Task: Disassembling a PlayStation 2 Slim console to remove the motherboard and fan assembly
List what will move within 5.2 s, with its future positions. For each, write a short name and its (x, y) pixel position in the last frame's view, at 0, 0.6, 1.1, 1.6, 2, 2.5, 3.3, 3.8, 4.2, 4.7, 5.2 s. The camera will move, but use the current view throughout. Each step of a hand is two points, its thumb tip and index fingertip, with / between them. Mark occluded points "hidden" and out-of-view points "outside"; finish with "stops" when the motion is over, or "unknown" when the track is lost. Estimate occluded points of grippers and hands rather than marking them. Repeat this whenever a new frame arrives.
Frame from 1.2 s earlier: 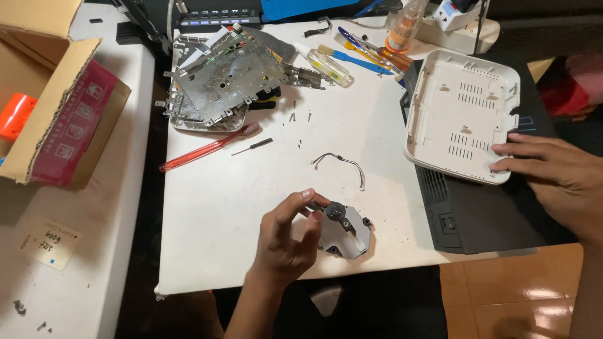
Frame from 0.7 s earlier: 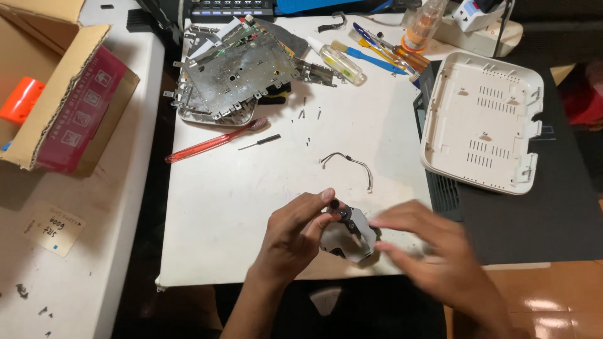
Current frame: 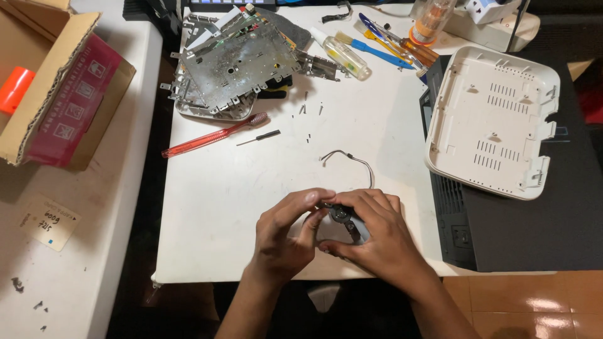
black-handled screwdriver: (320, 205) (325, 209) (314, 210) (320, 214) (319, 209) (310, 199) (309, 205) (284, 196) (312, 204) (325, 210) (329, 179)
left hand: (323, 210)/(313, 198) (322, 218)/(318, 206) (335, 213)/(301, 206) (325, 222)/(311, 212) (326, 214)/(316, 202) (320, 206)/(299, 186) (328, 207)/(304, 187) (304, 198)/(267, 180) (320, 205)/(302, 200) (333, 211)/(326, 197) (335, 184)/(340, 147)
right hand: (320, 248)/(329, 204) (326, 234)/(334, 210) (324, 234)/(329, 207) (327, 233)/(329, 208) (325, 233)/(329, 211) (326, 237)/(326, 206) (325, 237)/(332, 205) (324, 259)/(338, 192) (320, 255)/(334, 192) (318, 255)/(333, 192) (325, 250)/(344, 184)

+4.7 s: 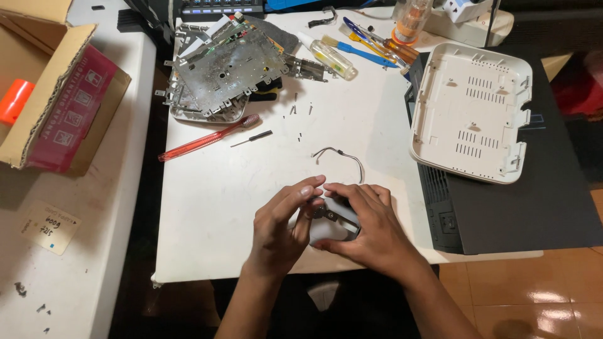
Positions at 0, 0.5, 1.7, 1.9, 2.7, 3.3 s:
black-handled screwdriver: (315, 201) (317, 172) (321, 182) (323, 180) (322, 177) (317, 179)
left hand: (322, 202)/(315, 187) (324, 177)/(326, 141) (332, 187)/(334, 164) (330, 184)/(336, 164) (330, 184)/(335, 155) (326, 181)/(320, 161)
right hand: (312, 248)/(324, 186) (319, 243)/(334, 178) (317, 242)/(330, 181) stops

